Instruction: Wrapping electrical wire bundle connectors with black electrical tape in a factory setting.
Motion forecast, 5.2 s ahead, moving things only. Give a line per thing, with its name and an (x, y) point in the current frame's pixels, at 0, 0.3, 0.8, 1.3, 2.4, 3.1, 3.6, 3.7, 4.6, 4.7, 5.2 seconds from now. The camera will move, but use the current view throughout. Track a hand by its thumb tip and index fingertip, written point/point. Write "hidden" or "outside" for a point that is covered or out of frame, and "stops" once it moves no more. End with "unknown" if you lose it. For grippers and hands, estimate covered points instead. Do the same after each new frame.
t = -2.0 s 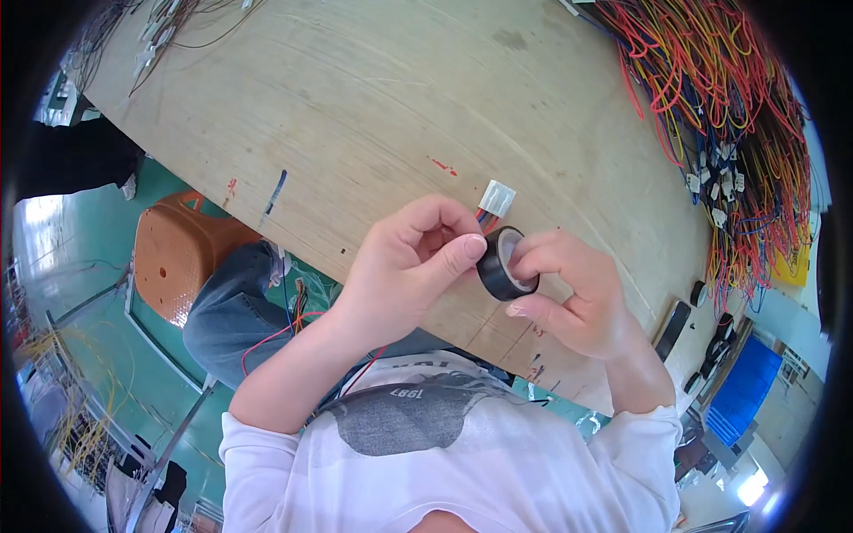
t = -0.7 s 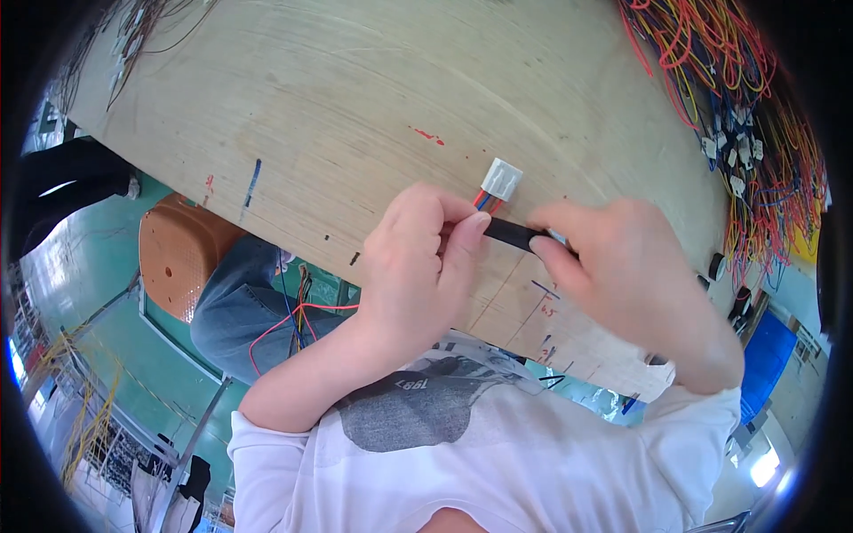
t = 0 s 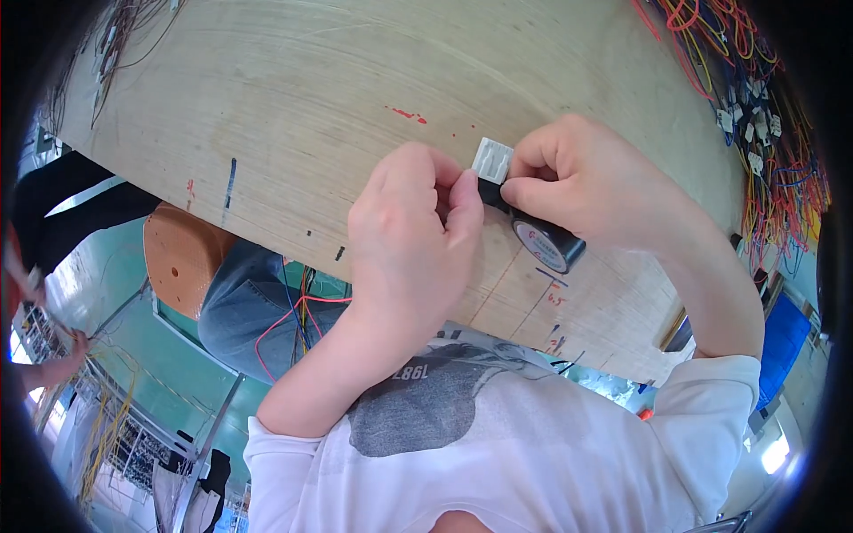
black electrical tape roll: (548, 241) (549, 239) (556, 235) (558, 231) (435, 362) (297, 353) (235, 417) (242, 425) (371, 472) (366, 470) (361, 450)
multicolored wire harness with white connectors: (485, 187) (485, 186) (491, 186) (491, 186) (389, 368) (331, 410) (314, 447) (322, 458) (319, 418) (306, 414) (288, 417)
left hand: (459, 179)/(444, 187) (461, 182)/(443, 186) (465, 181)/(449, 183) (467, 174)/(453, 178) (363, 320)/(382, 316) (272, 368)/(340, 349) (229, 482)/(270, 392) (252, 490)/(265, 405) (394, 448)/(328, 463) (393, 444)/(317, 462) (363, 421)/(326, 449)
right hand: (519, 195)/(534, 208) (525, 192)/(528, 207) (523, 192)/(535, 206) (529, 184)/(533, 198) (410, 317)/(404, 290) (316, 406)/(293, 382) (362, 439)/(346, 417) (360, 442)/(343, 417) (310, 411)/(308, 389) (300, 406)/(298, 385) (277, 411)/(268, 392)

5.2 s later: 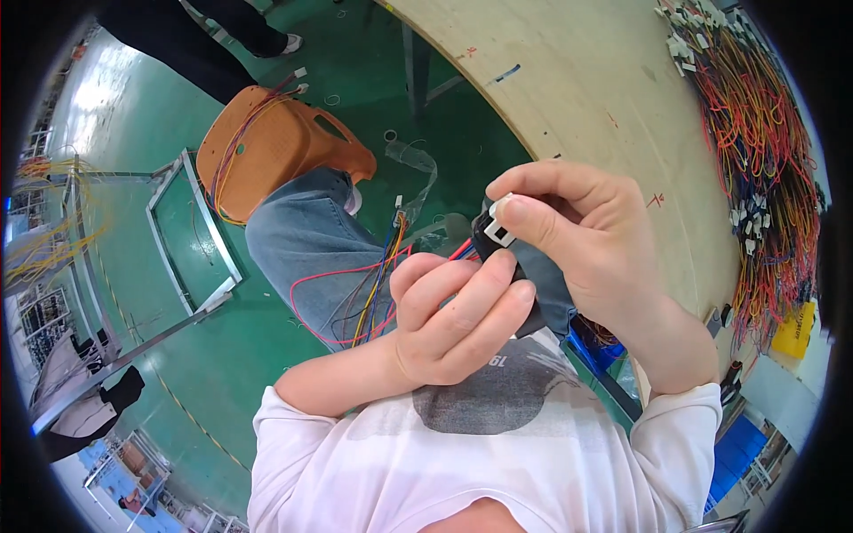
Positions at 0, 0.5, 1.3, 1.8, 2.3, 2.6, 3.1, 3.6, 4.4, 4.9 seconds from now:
black electrical tape roll: (528, 314) (538, 315) (502, 215) (514, 209) (524, 243) (557, 327) (528, 252) (493, 180) (518, 193) (532, 202)
multicolored wire harness with white connectors: (469, 247) (467, 250) (484, 244) (515, 297) (503, 287) (562, 258) (519, 265) (494, 253) (544, 239) (486, 298)
left hand: (522, 294)/(516, 285) (527, 297)/(527, 278) (522, 268)/(489, 194) (536, 220)/(555, 245) (555, 301)/(546, 215) (540, 255)/(558, 257) (553, 279)/(524, 261) (527, 197)/(533, 177) (539, 261)/(523, 243) (534, 241)/(544, 214)
right hand: (509, 209)/(497, 195) (504, 207)/(494, 200) (527, 220)/(519, 204) (560, 291)/(566, 249) (579, 264)/(571, 231) (568, 280)/(575, 234) (566, 253)/(571, 208) (555, 231)/(554, 194) (569, 224)/(566, 197) (542, 230)/(552, 220)

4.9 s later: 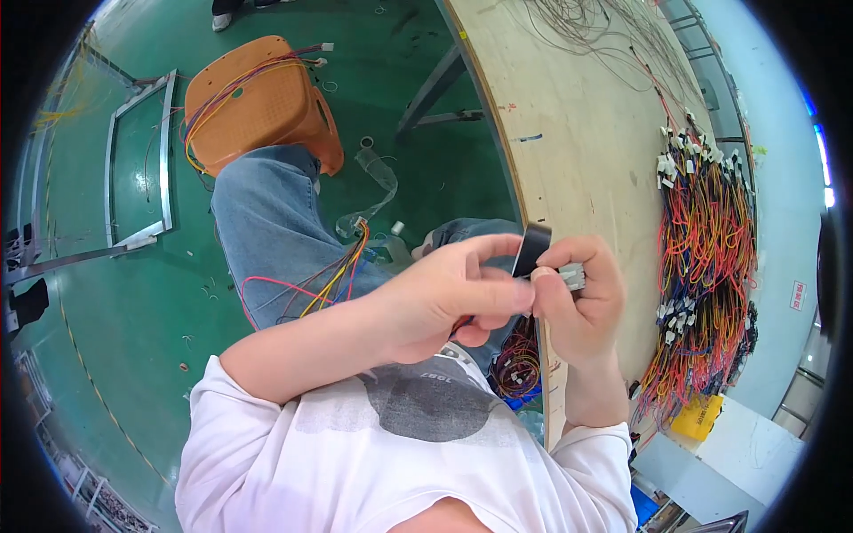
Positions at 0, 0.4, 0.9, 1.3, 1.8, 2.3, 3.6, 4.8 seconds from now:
black electrical tape roll: (532, 251) (519, 327) (501, 222) (498, 228) (494, 234) (515, 264) (478, 234) hidden
multicolored wire harness with white connectors: (467, 320) (550, 310) (507, 294) (541, 297) (521, 287) (489, 300) (487, 307) (479, 290)
left hand: (532, 282)/(530, 263) (523, 331)/(539, 276) (529, 262)/(536, 246) (522, 312)/(519, 302) (510, 253)/(526, 249) (526, 323)/(532, 232) (475, 233)/(486, 252) (501, 316)/(491, 267)
right hand: (534, 275)/(544, 270) (570, 295)/(577, 294) (565, 303)/(578, 300) (581, 309)/(574, 262) (526, 292)/(546, 292) (542, 300)/(562, 302) (540, 329)/(552, 325) (502, 286)/(512, 274)

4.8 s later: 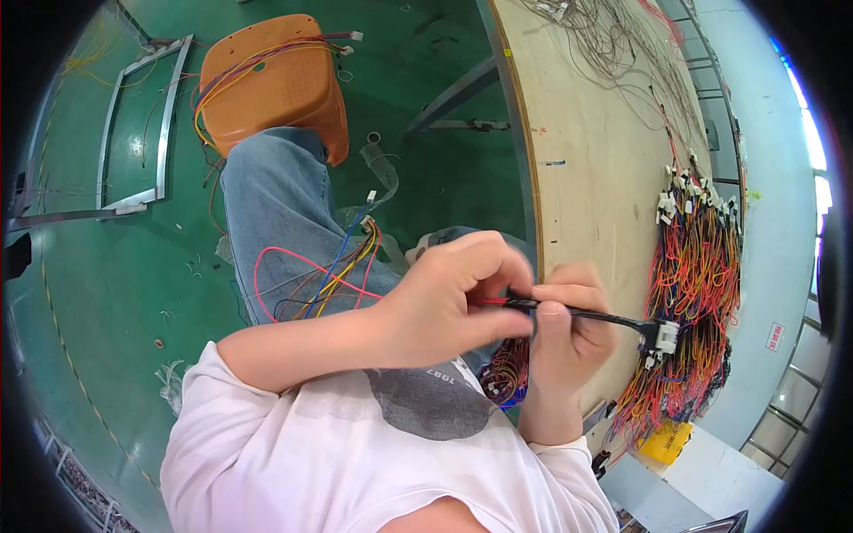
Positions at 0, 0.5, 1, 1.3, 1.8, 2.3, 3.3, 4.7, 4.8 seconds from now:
black electrical tape roll: hidden (492, 250) (506, 257) (511, 353) (491, 259) (499, 268) (499, 249) hidden hidden
multicolored wire harness with white connectors: (507, 302) (507, 311) (527, 310) (534, 322) (510, 308) (498, 309) (509, 285) (261, 349) (263, 308)
left hand: (522, 329)/(519, 282) (500, 284)/(519, 256) (523, 283)/(533, 266) (503, 370)/(530, 297) (509, 279)/(525, 268) (509, 322)/(518, 252) (508, 247)/(518, 250) (276, 213)/(276, 236) (267, 199)/(268, 203)
right hand: (531, 301)/(540, 292) (553, 321)/(558, 323) (565, 319)/(564, 322) (590, 318)/(581, 330) (608, 331)/(591, 340) (587, 323)/(577, 332) (637, 300)/(612, 324) (577, 308)/(578, 307) (615, 281)/(616, 277)

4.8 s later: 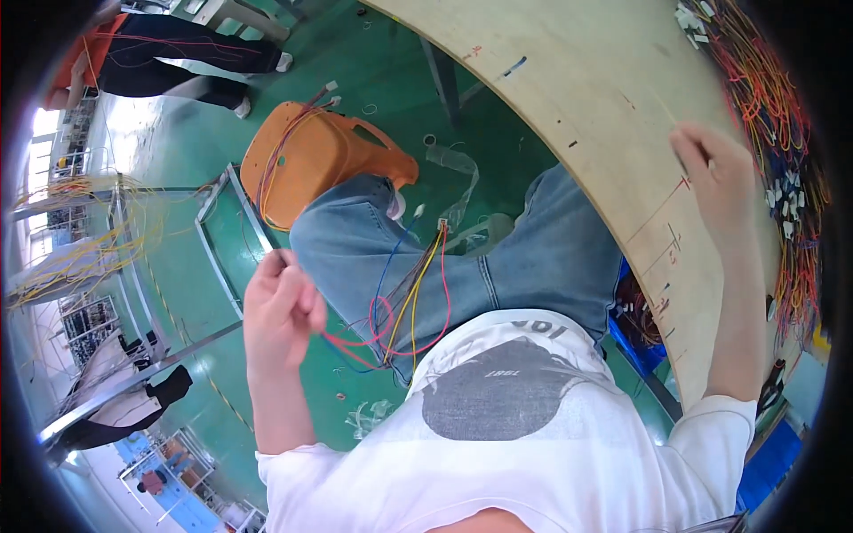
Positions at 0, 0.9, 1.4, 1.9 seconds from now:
multicolored wire harness with white connectors: (327, 337) (406, 241) (334, 286) (286, 327)
left hand: (292, 266)/(298, 268) (417, 245)/(442, 237) (334, 305)/(383, 291) (280, 340)/(329, 326)
right hand: (675, 146)/(675, 141) (575, 210)/(552, 173) (331, 242)/(302, 221) (266, 323)/(255, 264)

